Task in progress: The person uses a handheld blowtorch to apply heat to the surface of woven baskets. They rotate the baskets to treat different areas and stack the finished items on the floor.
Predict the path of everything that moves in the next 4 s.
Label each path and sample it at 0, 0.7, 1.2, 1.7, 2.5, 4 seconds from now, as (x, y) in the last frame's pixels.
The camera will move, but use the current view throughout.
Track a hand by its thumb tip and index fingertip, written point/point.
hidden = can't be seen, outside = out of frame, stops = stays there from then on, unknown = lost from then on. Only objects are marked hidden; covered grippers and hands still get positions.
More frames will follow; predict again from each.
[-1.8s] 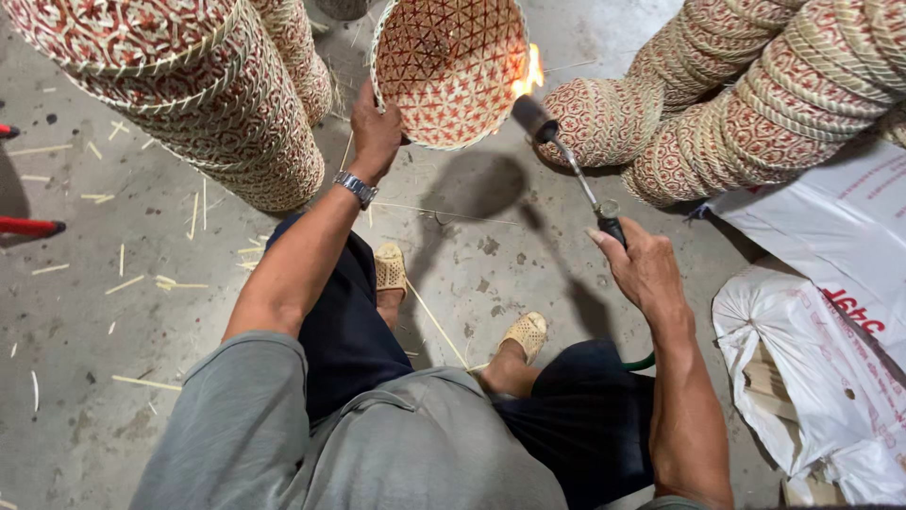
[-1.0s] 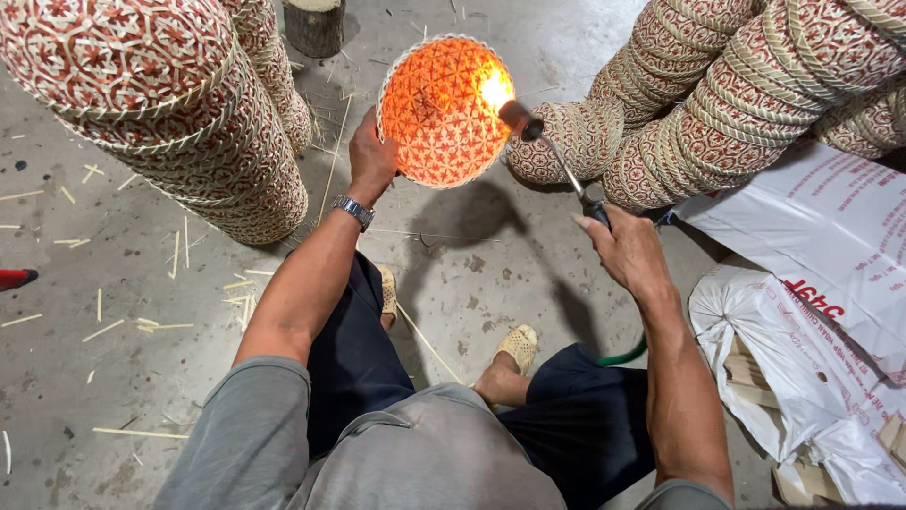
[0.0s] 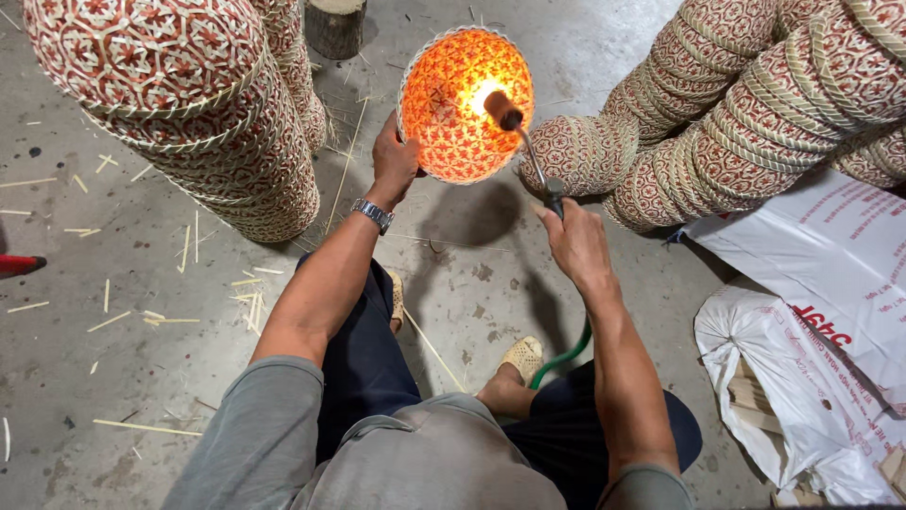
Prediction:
blowtorch with green hose: (529, 152) (589, 83) (564, 124) (499, 170) (479, 172) (552, 208)
small red-patterned woven basket: (466, 106) (488, 125) (494, 222) (451, 131) (430, 94) (420, 133)
left hand: (414, 138)/(415, 109) (444, 186)/(421, 158) (445, 190)/(443, 180) (402, 152)/(393, 128) (382, 148)/(355, 112) (363, 125)/(356, 126)
right hand: (540, 206)/(557, 214) (539, 163)/(554, 178) (548, 205)/(567, 224) (518, 228)/(533, 229) (498, 223)/(517, 233) (581, 252)/(591, 277)

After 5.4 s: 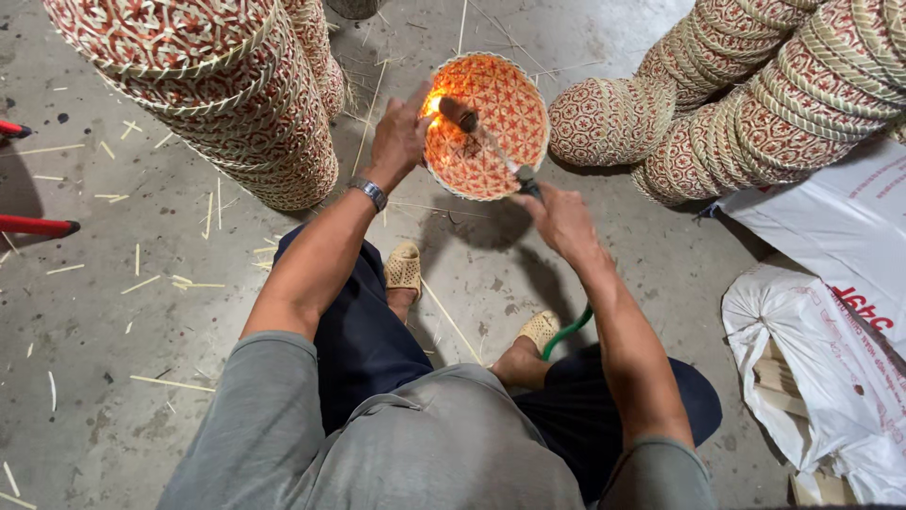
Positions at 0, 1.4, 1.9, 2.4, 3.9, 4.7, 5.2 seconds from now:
blowtorch with green hose: (495, 146) (588, 202) (540, 187) (571, 176) (572, 188) (567, 174) (562, 161)
small red-patterned woven basket: (484, 126) (440, 153) (438, 143) (430, 114) (438, 96) (445, 118) (442, 111)
left hand: (432, 123)/(427, 85) (448, 155)/(437, 149) (414, 112)/(408, 125) (362, 77)/(379, 93) (365, 71)/(380, 81) (413, 94)/(419, 111) (412, 96)/(421, 101)
right hand: (520, 197)/(532, 190) (606, 246)/(621, 266) (577, 238)/(585, 263) (596, 235)/(601, 261) (605, 241)/(603, 263) (603, 228)/(609, 254) (594, 214)/(600, 239)

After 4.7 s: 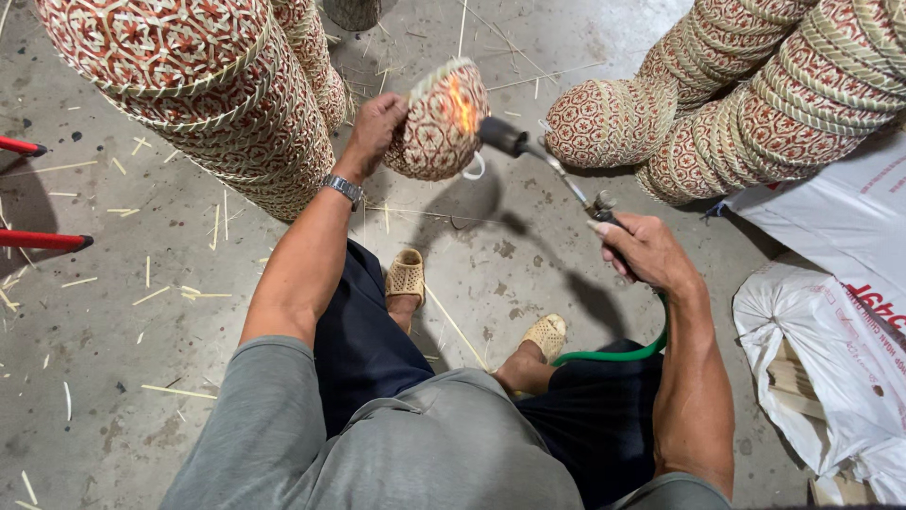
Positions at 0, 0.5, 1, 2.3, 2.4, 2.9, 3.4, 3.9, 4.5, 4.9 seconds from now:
blowtorch with green hose: (561, 173) (555, 161) (547, 171) (537, 193) (543, 172) (569, 168) (581, 165) (541, 196) (654, 149) (650, 127)
small red-patterned woven basket: (437, 122) (435, 115) (432, 97) (435, 126) (433, 125) (423, 114) (438, 127) (429, 129) (463, 156) (436, 171)
left hand: (405, 100)/(412, 116) (404, 101)/(414, 106) (379, 90)/(390, 85) (398, 101)/(404, 94) (396, 101)/(405, 94) (373, 89)/(381, 85) (385, 101)/(396, 96) (391, 111)/(398, 103) (418, 159)/(423, 153) (431, 201)/(394, 194)
right hand: (600, 227)/(607, 252) (589, 213)/(596, 237) (576, 223)/(584, 246) (575, 231)/(590, 253) (577, 224)/(593, 247) (604, 221)/(609, 247) (617, 214)/(620, 240) (584, 235)/(602, 255) (664, 199)/(666, 227) (665, 177)/(663, 200)

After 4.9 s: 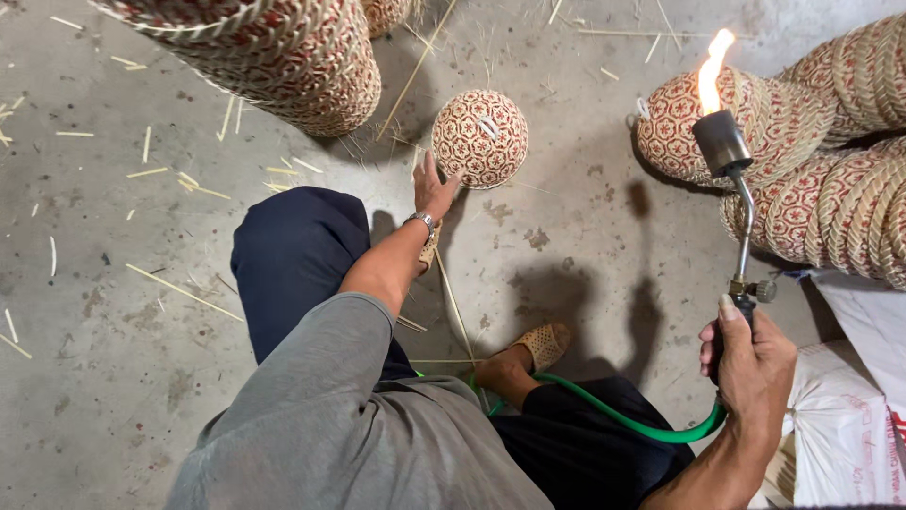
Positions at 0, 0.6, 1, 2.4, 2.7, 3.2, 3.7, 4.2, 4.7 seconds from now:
blowtorch with green hose: (745, 234) (765, 209) (760, 194) (840, 212) (837, 221) (858, 227) (846, 236) (855, 240) (836, 249)
small red-patterned woven basket: (480, 139) (479, 138) (460, 84) (462, 38) stops
short stack of nested woven baskets: (677, 127) (677, 127) (677, 127) (651, 107) (650, 100) (627, 137) (642, 156) (561, 184) (561, 184)
short stack of nested woven baskets: (762, 127) (762, 127) (762, 127) (762, 127) (762, 127) (762, 127) (762, 127) (679, 97) (650, 90)
left hand: (462, 173)/(425, 149) (491, 130)/(492, 132) (469, 48)/(470, 37) (666, 130)/(665, 86) (676, 159)/(725, 112) (647, 180)/(684, 154) (685, 159)/(732, 105) (706, 165)/(777, 121) (695, 140)/(735, 95)
right hand: (729, 304)/(712, 326) (741, 290)/(726, 308) (737, 276)/(727, 287) (780, 280)/(759, 290) (785, 283)/(760, 295) (794, 288)/(766, 301) (787, 292)/(760, 303) (793, 298)/(768, 303) (780, 303)/(757, 308)

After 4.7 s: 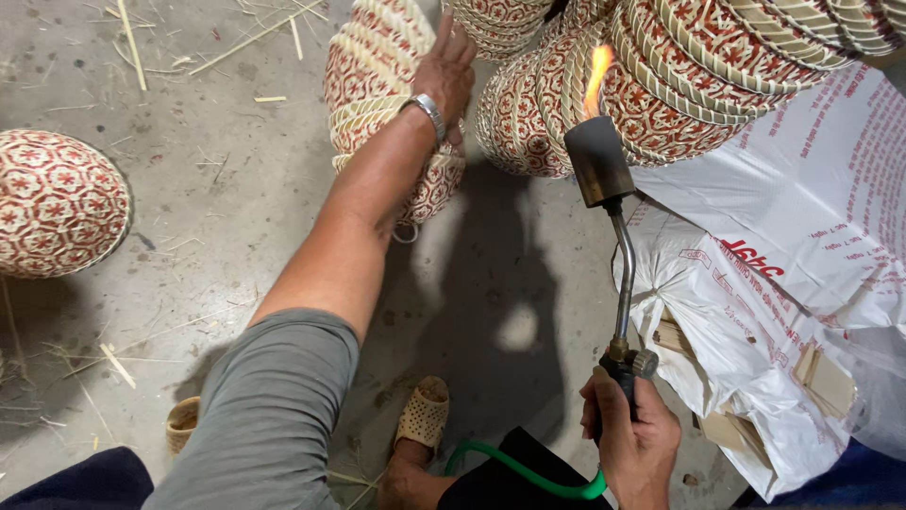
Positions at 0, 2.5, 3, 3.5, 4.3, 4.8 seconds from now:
blowtorch with green hose: (626, 269) hidden hidden hidden (509, 494) outside
large red-patterned woven basket: hidden hidden hidden outside (126, 360) (93, 333)
short stack of nested woven baskets: (379, 71) hidden hidden (445, 401) stops

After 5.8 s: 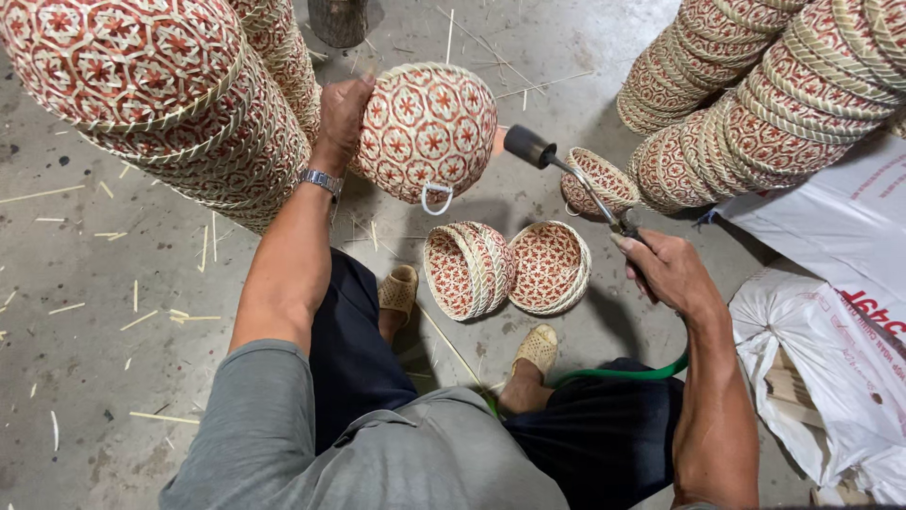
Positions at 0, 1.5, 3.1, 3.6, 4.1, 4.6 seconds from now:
blowtorch with green hose: (583, 186) (557, 154) hidden hidden hidden (555, 191)
large red-patterned woven basket: (426, 133) (445, 113) (446, 71) (440, 77) (439, 69) (415, 78)
left hand: (368, 77)/(364, 115) (421, 103)/(432, 103) (378, 82)/(393, 87) (373, 92)/(389, 106) (365, 91)/(378, 87) (361, 107)/(374, 88)
right hand: (622, 243)/(625, 268) (588, 206)/(597, 225) unknown

